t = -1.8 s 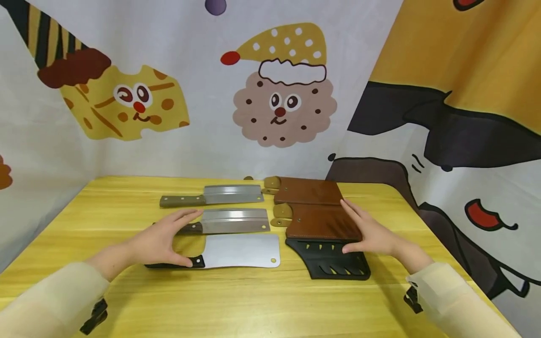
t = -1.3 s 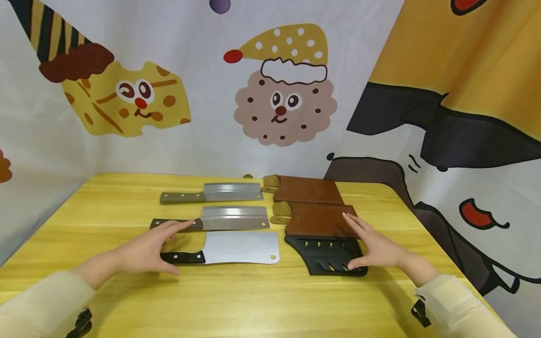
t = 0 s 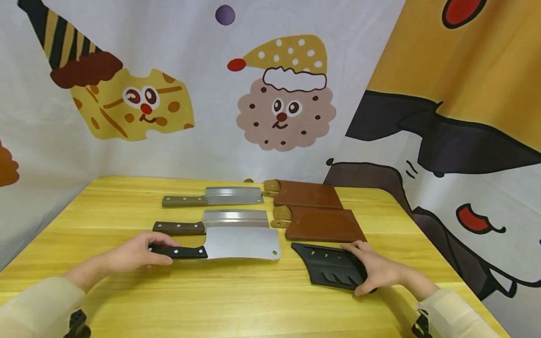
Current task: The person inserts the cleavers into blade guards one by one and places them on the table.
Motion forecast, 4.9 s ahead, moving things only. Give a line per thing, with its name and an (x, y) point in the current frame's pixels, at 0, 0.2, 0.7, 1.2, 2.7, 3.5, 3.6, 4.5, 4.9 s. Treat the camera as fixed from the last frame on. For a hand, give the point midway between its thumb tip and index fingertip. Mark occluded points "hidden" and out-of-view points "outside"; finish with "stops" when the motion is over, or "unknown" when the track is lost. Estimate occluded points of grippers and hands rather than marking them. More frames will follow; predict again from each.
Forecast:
black-handled cleaver: (216, 244) (218, 236) (221, 235) (222, 234) (239, 238) (253, 239) (256, 241) (261, 257) (260, 264)
black plastic blade guard: (333, 267) (333, 256) (332, 243) (330, 243) (317, 244) (304, 243) (301, 243) (292, 254) (290, 262)
left hand: (177, 255) (177, 248) (179, 244) (181, 244) (199, 246) (216, 246) (220, 247) (229, 263) (227, 270)
right hand: (348, 269) (349, 260) (347, 246) (346, 246) (333, 246) (320, 245) (317, 245) (310, 255) (308, 263)

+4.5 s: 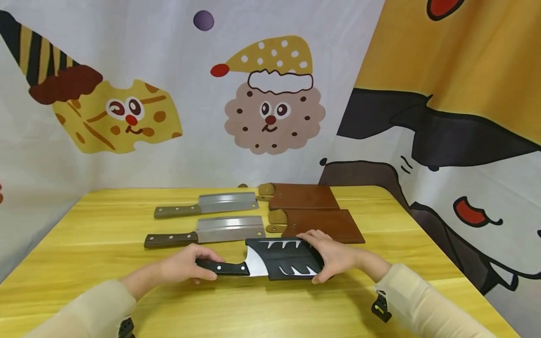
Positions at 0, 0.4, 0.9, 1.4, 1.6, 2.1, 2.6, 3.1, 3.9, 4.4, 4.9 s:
black-handled cleaver: (255, 264) (254, 272) (251, 278) stops
black plastic blade guard: (287, 259) (286, 267) (287, 272) stops
left hand: (222, 272) (220, 280) (217, 270) (196, 239) (191, 235) (181, 242) (179, 247) (176, 244) (182, 236) stops
right hand: (305, 259) (303, 267) (303, 266) (315, 229) (314, 224) (319, 227) (334, 232) (335, 233) (335, 236) (331, 235) (329, 235)

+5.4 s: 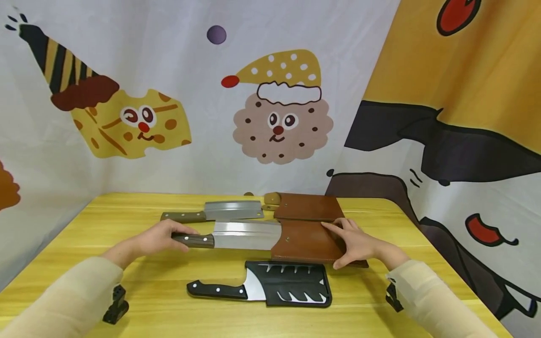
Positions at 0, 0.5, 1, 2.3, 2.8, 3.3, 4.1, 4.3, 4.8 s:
cleaver with dark brown wooden handle: (223, 236) (232, 236) (235, 238) (247, 234) (238, 239) (236, 239) (234, 242) stops
brown leather blade guard: (316, 243) (311, 242) (308, 244) (289, 239) (283, 240) (277, 241) (273, 242) stops
left hand: (196, 244) (204, 244) (208, 245) (225, 243) (231, 243) (234, 243) (232, 244) (230, 241) (216, 219)
right hand: (330, 245) (326, 243) (321, 246) (302, 241) unknown

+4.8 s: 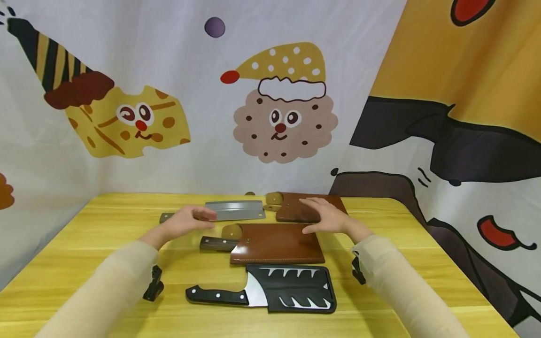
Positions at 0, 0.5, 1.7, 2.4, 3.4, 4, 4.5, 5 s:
cleaver with olive wooden handle: (215, 211) (215, 211) (212, 210) (211, 207) (211, 199) (215, 203) (221, 205) (230, 207)
left hand: (216, 221) (200, 213) (191, 216) (189, 213) (188, 207) (191, 210) (197, 212) (207, 213)
right hand: (303, 215) (315, 204) (317, 210) (317, 210) (313, 211) (311, 212) (310, 211) (306, 210)

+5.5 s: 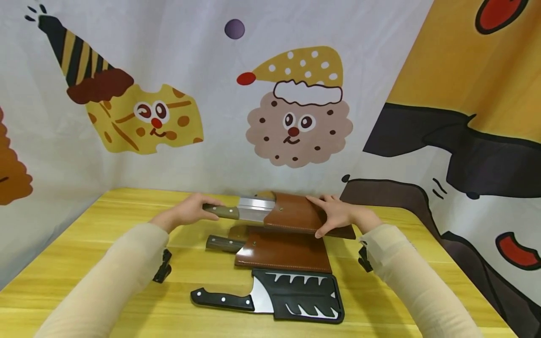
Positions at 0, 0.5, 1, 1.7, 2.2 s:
cleaver with olive wooden handle: (246, 209) (253, 211) (257, 213) (250, 211) (244, 206)
brown leather blade guard: (306, 215) (301, 214) (296, 216) (291, 215) (285, 209)
left hand: (223, 214) (230, 217) (237, 218) (242, 213) (245, 208)
right hand: (313, 216) (307, 216) (302, 217) (298, 215) (291, 210)

